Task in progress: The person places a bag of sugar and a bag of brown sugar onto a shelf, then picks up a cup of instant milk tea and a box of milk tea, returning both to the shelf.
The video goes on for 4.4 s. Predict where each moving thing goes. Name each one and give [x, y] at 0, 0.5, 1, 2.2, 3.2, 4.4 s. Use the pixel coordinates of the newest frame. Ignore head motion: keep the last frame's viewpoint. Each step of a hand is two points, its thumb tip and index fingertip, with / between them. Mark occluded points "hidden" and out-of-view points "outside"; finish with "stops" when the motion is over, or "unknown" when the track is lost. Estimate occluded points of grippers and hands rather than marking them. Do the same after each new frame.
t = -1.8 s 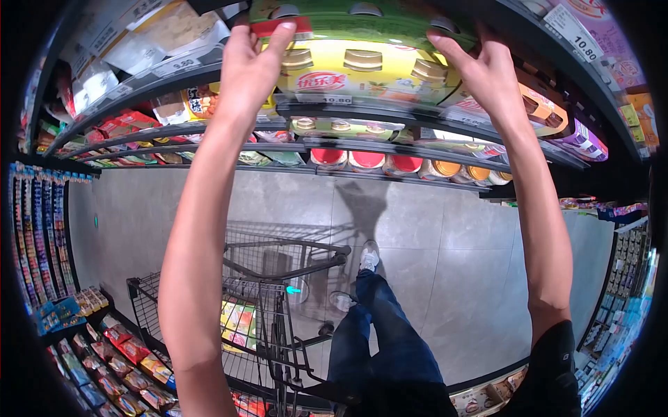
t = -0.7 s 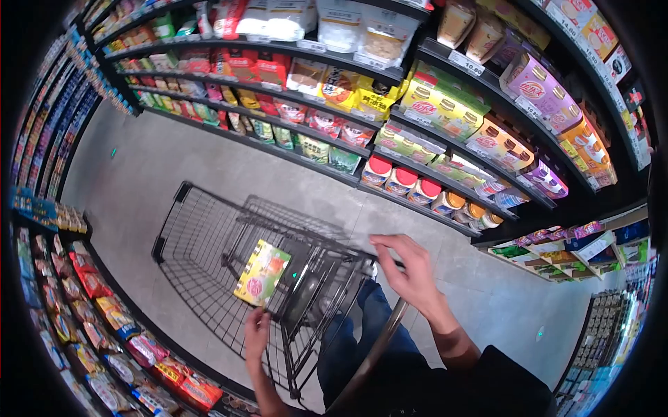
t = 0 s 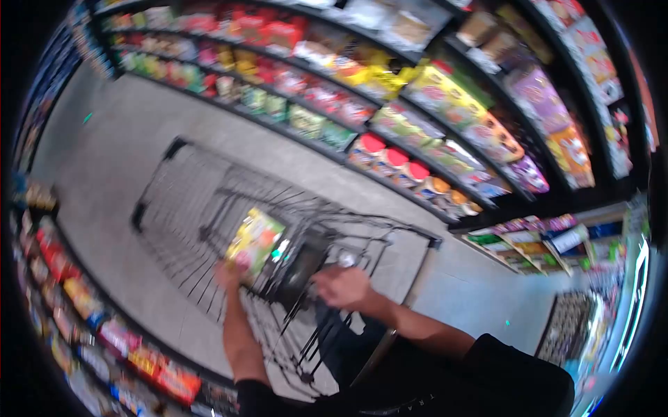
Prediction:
yellow-green milk tea three-pack: [254, 245] [251, 248] [260, 252] [356, 234] [430, 235] [465, 242]
black wire shopping cart: [261, 255] [273, 249] [277, 250] [285, 270] stops
left hand: [240, 263]/[227, 263] [242, 259]/[235, 249] [257, 264]/[244, 253] [361, 266]/[341, 251] [425, 257]/[404, 236] [482, 257]/[464, 239]
right hand: [323, 287]/[318, 279] [326, 286]/[325, 279] [324, 288]/[325, 280] [423, 294]/[409, 255] [482, 261]/[470, 224] [508, 266]/[502, 238]

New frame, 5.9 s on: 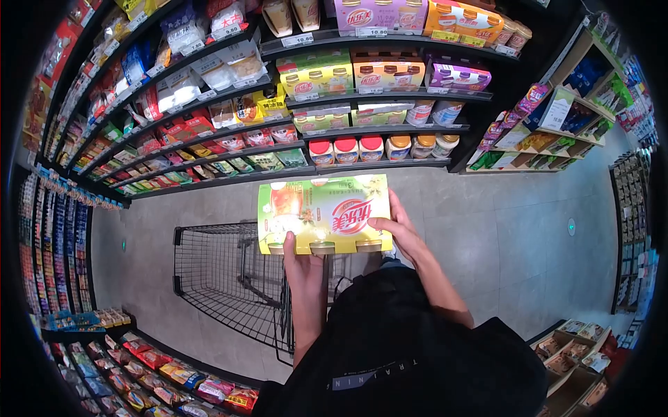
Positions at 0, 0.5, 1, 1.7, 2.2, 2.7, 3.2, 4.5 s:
yellow-green milk tea three-pack: [325, 215] [333, 205] [350, 182] [384, 169] [387, 162] [374, 140] [399, 138] [370, 160]
left hand: [288, 235]/[296, 220] [297, 223]/[303, 209] [314, 200]/[319, 190] [362, 187]/[358, 180] [365, 184]/[362, 175] [354, 131]/[344, 123] [430, 122]/[396, 94] [331, 186]/[327, 176]
right hand: [369, 223]/[379, 186] [379, 215]/[389, 178] [399, 190]/[399, 162] [432, 170]/[429, 148] [438, 169]/[430, 134] [457, 161]/[424, 146] [412, 167]/[402, 143] [424, 164]/[407, 160]

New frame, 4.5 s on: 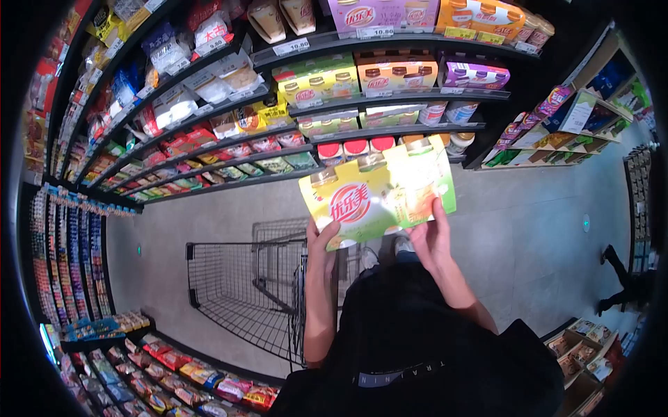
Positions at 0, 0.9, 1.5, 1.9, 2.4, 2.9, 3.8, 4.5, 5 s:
yellow-green milk tea three-pack: [378, 192] [348, 215] [349, 218] [358, 220] [357, 222] [361, 216] [341, 199] [340, 231] [332, 203]
left hand: [335, 223]/[331, 207] [309, 241]/[302, 219] [304, 241]/[302, 222] [314, 242]/[311, 225] [313, 244]/[313, 228] [317, 236]/[315, 222] [303, 220]/[300, 206] [299, 249]/[299, 238] [295, 225]/[291, 209]
right hand: [436, 200]/[419, 189] [396, 218]/[402, 193] [398, 222]/[404, 197] [410, 220]/[412, 206] [408, 219]/[410, 207] [410, 210]/[411, 202] [391, 185]/[392, 182] [385, 219]/[388, 212] [386, 198]/[390, 194]

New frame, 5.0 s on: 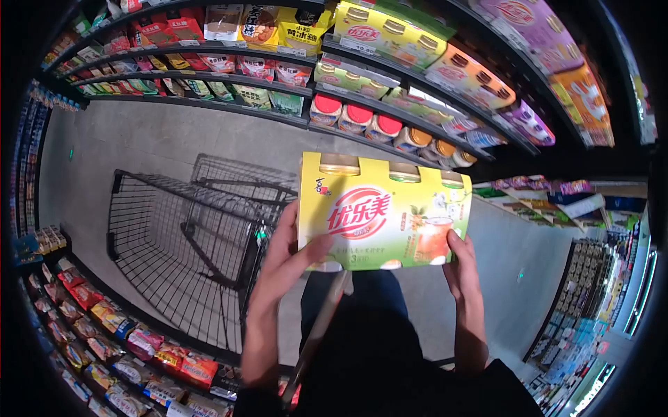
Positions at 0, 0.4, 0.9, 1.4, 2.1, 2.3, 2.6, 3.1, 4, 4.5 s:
yellow-green milk tea three-pack: [383, 213] [349, 166] [380, 154] [571, 66] [557, 5] outside outside outside stops
left hand: [331, 239]/[317, 200] [306, 172]/[297, 150] [329, 163]/[316, 148] [574, 66]/outside unknown
right hand: [450, 232]/[441, 219] [417, 182]/[411, 173] [439, 180]/[439, 162] [616, 132]/[599, 116] [607, 40]/[592, 35] [589, 26]/[582, 27] [578, 25]/[571, 31] [540, 161]/[558, 140] [308, 309]/[308, 298] [310, 308]/[318, 303]

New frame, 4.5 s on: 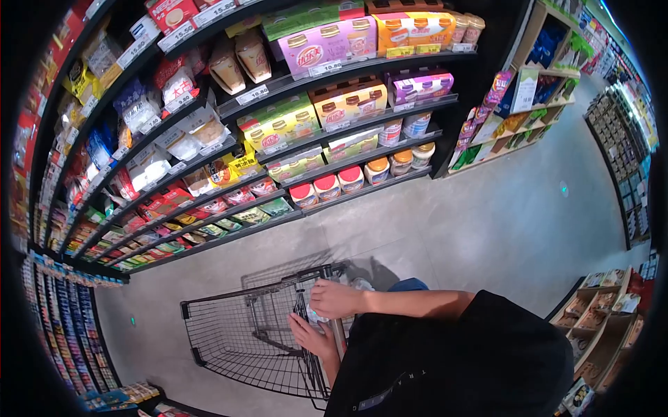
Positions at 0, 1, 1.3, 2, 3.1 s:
black wire shopping cart: [261, 336] [275, 344] [274, 344] [281, 347] [187, 338]
left hand: [320, 322]/[293, 315] [356, 368]/[338, 366] [356, 366]/[346, 370] [356, 372]/[348, 380] [222, 366]/[224, 373]
right hand: [316, 312]/[321, 308] [365, 341]/[347, 326] [402, 333]/[391, 317] [372, 328]/[351, 319] [215, 320]/[208, 316]

